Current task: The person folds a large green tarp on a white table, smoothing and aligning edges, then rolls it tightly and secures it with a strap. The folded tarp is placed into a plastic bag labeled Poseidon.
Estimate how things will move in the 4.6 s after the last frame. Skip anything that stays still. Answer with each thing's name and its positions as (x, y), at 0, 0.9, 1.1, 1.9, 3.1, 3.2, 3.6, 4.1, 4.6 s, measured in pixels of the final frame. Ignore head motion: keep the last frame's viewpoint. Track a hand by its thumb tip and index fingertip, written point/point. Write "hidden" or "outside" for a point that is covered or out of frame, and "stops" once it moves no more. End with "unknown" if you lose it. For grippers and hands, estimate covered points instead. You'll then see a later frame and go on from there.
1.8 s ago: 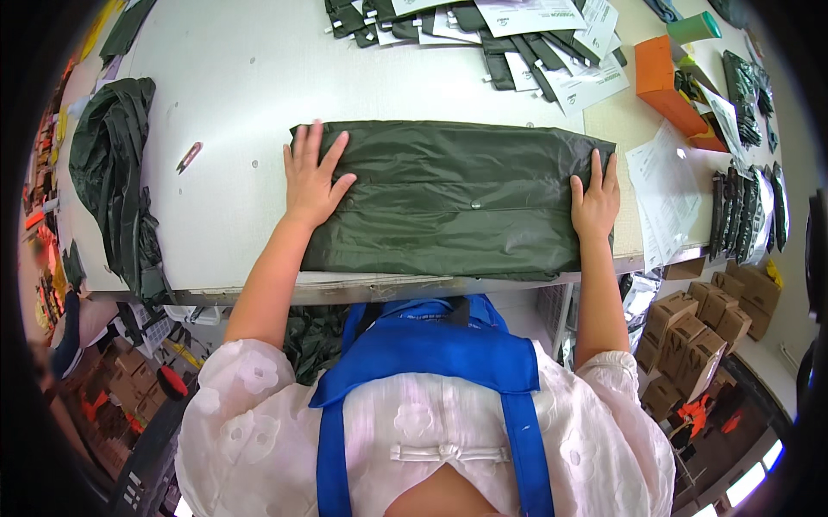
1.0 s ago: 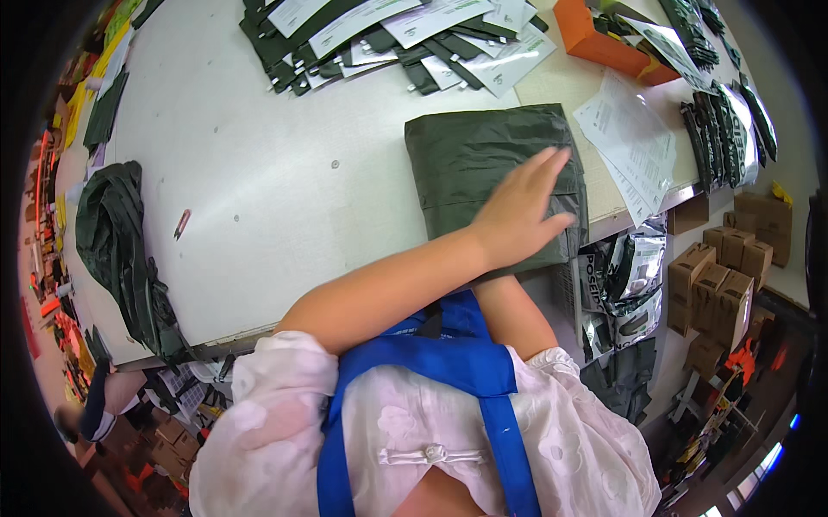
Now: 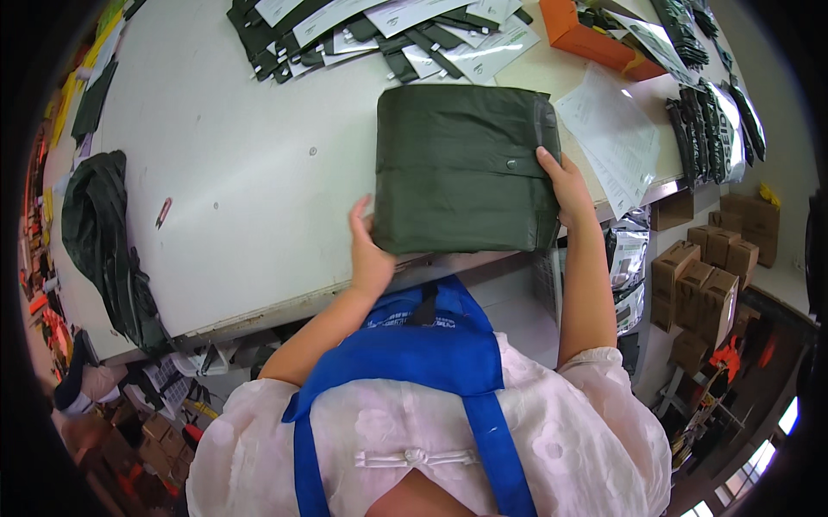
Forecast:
dark green folded raincoat (tarp): (466, 169) (412, 169) (407, 171) (399, 193) (365, 195) (361, 199) (380, 196) (391, 232) (416, 199)
green Poseidon packaging bag: hidden hidden hidden hidden hidden hidden outside outside (335, 19)
left hand: (407, 233)/(376, 196) (389, 214)/(363, 192) (383, 211)/(360, 190) (362, 247)/(335, 241) (413, 223)/(419, 224) (411, 218)/(420, 220) (354, 236)/(348, 211) (330, 168)/(331, 143) (292, 66)/(289, 62)
right hand: (536, 148)/(531, 154) (495, 159)/(536, 133) (476, 141)/(493, 126) (453, 172)/(447, 147) (416, 235)/(400, 160) (411, 260)/(390, 173) (438, 218)/(400, 166) (455, 254)/(439, 208) (469, 227)/(475, 194)

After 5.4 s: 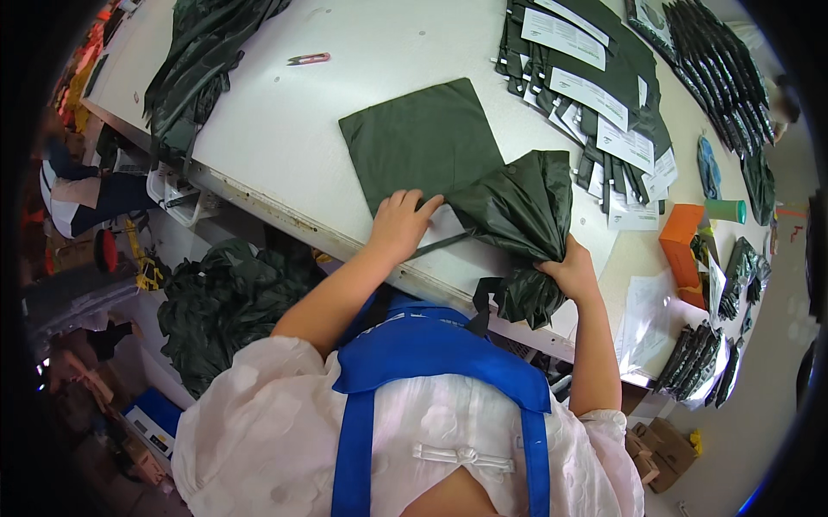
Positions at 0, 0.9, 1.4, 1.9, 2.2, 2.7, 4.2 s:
dark green folded raincoat (tarp): (524, 230) (502, 256) (499, 251) (520, 265) (508, 288) (481, 302) (507, 262)
green Poseidon packaging bag: (422, 153) (444, 160) (492, 153) (529, 155) (508, 174) (458, 171) (538, 156)
left hand: (423, 222)/(437, 200) (430, 248)/(439, 236) (439, 226)/(438, 195) (476, 241)/(472, 227) (486, 260)/(485, 230) (533, 222)/(529, 207) (487, 247)/(498, 208)
right hand: (540, 265)/(556, 241) (516, 273)/(524, 248) (516, 263)/(526, 245) (539, 268)/(554, 256) (525, 263)/(547, 246) (504, 273)/(520, 228) (536, 236)/(554, 213)

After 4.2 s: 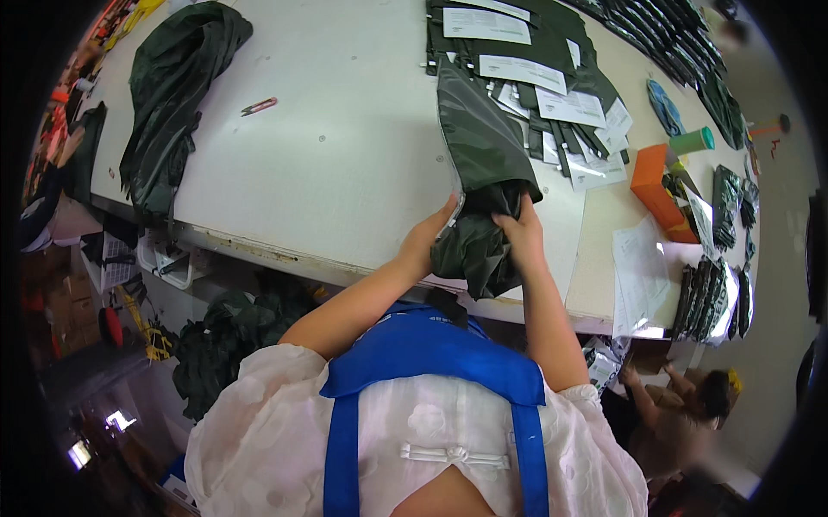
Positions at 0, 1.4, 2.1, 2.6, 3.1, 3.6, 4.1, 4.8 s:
dark green folded raincoat (tarp): (479, 246) (476, 271) (468, 273) (472, 270) (464, 271) (456, 273) (461, 271) (428, 277)
green Poseidon packaging bag: (484, 140) (492, 177) (478, 181) (480, 182) (467, 174) (472, 183) (462, 181) (449, 192)
left hand: (457, 237)/(457, 197) (487, 244)/(486, 216) (453, 253)/(456, 212) (448, 260)/(433, 207) (448, 242)/(437, 207) (430, 252)/(421, 210) (439, 239)/(450, 208) (419, 250)/(390, 200)
right hand: (499, 214)/(513, 189) (491, 232)/(499, 220) (469, 226)/(470, 200) (473, 206)/(479, 183) unknown

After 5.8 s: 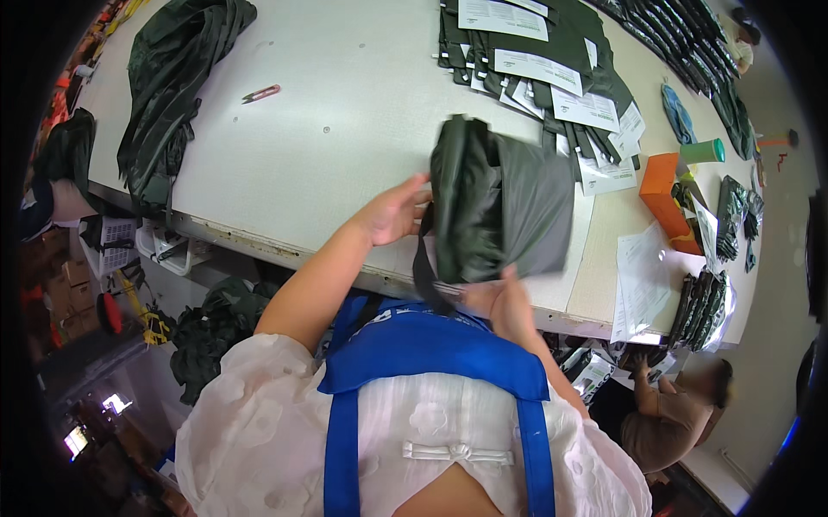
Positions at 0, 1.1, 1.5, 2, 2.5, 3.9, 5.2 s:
dark green folded raincoat (tarp): (466, 200) (474, 244) (472, 252) (478, 257) (480, 260) (495, 252) (471, 257)
green Poseidon packaging bag: (528, 209) (510, 285) (519, 285) (522, 284) (521, 292) (532, 290) (517, 275)
left hand: (421, 175)/(444, 182) (460, 237)/(451, 231) (456, 222)/(455, 219) (463, 233)/(470, 225) (468, 238)/(476, 225) (479, 227)/(483, 220) (477, 207)/(474, 201)
right hand: (497, 275)/(478, 273) (501, 204)/(501, 183) (498, 207)/(498, 191) (501, 217)/(497, 189) (503, 235)/(508, 200) (536, 211)/(532, 201) (492, 201)/(512, 179)

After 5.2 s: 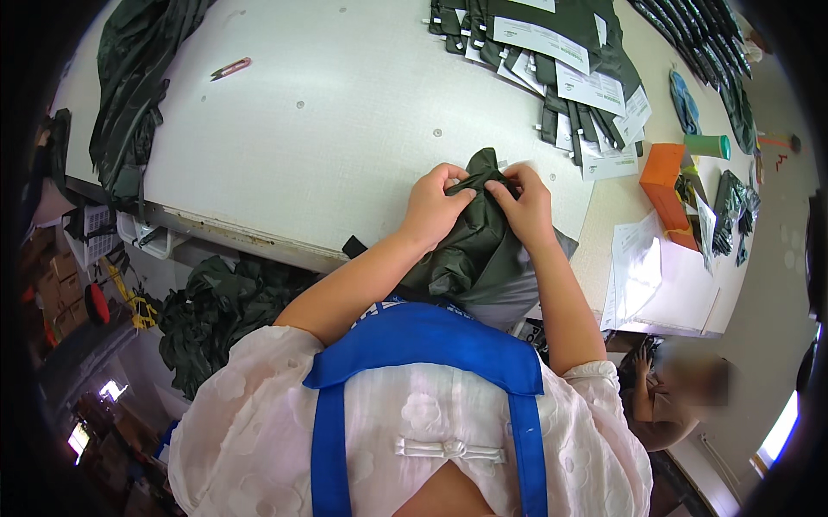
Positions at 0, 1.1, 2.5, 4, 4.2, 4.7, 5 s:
dark green folded raincoat (tarp): (463, 246) (463, 245) (441, 234) (460, 206) (459, 207) (451, 201) (461, 191)
green Poseidon packaging bag: (511, 269) (508, 252) (503, 243) (502, 235) (507, 234) (495, 227) (488, 218)
left hand: (472, 191)/(469, 185) (459, 198)/(448, 197) (414, 232)/(423, 229) (439, 233)/(428, 223) (428, 240)/(418, 212) (426, 190)/(423, 182) (453, 186)/(448, 184)
right hand: (489, 186)/(512, 162) (503, 178)/(511, 153) (417, 285)/(423, 247) (441, 257)/(442, 229) (437, 263)/(436, 242) (452, 219)/(458, 178) (441, 211)/(452, 178)

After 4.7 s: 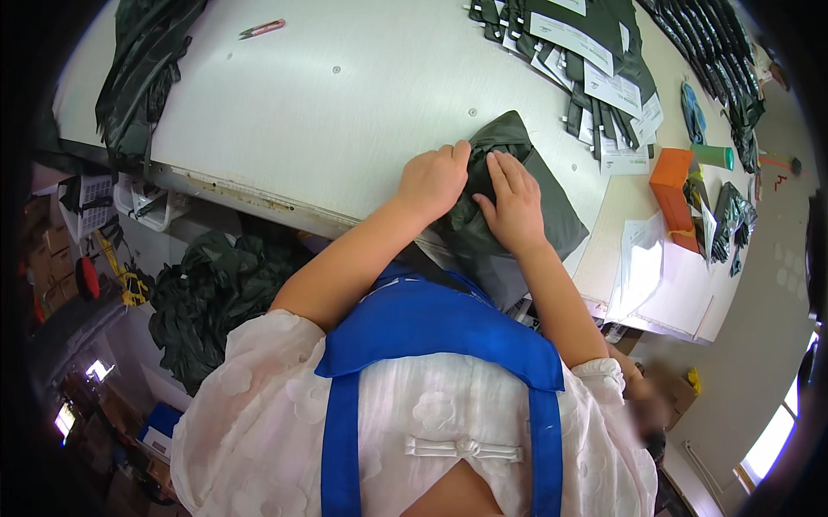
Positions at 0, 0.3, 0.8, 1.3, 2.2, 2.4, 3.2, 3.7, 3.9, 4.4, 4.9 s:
dark green folded raincoat (tarp): (483, 178) (492, 169) (508, 156) (501, 165) (489, 181) (490, 174) hidden hidden hidden hidden hidden
green Poseidon packaging bag: (524, 207) (518, 198) (524, 208) (525, 207) (519, 211) (521, 212) (493, 210) (499, 220) (521, 236) (571, 327) (553, 351)
left hand: (459, 166)/(457, 157) (487, 163)/(483, 161) (469, 173)/(465, 169) (482, 194)/(477, 190) (478, 185)/(472, 182) (465, 205)/(459, 198) (428, 263)/(423, 258) (440, 217)/(427, 188) (493, 215)/(494, 193) (543, 273)/(537, 240) (553, 338)/(564, 301)
right hand: (482, 197)/(492, 156) (470, 189)/(483, 157) (447, 210)/(469, 162) (448, 237)/(472, 179) (445, 245)/(447, 243) (448, 241)/(452, 238) (485, 175)/(491, 177) (493, 214)/(516, 199) (482, 244)/(530, 219) (590, 393)/(594, 360) (542, 395)/(538, 374)

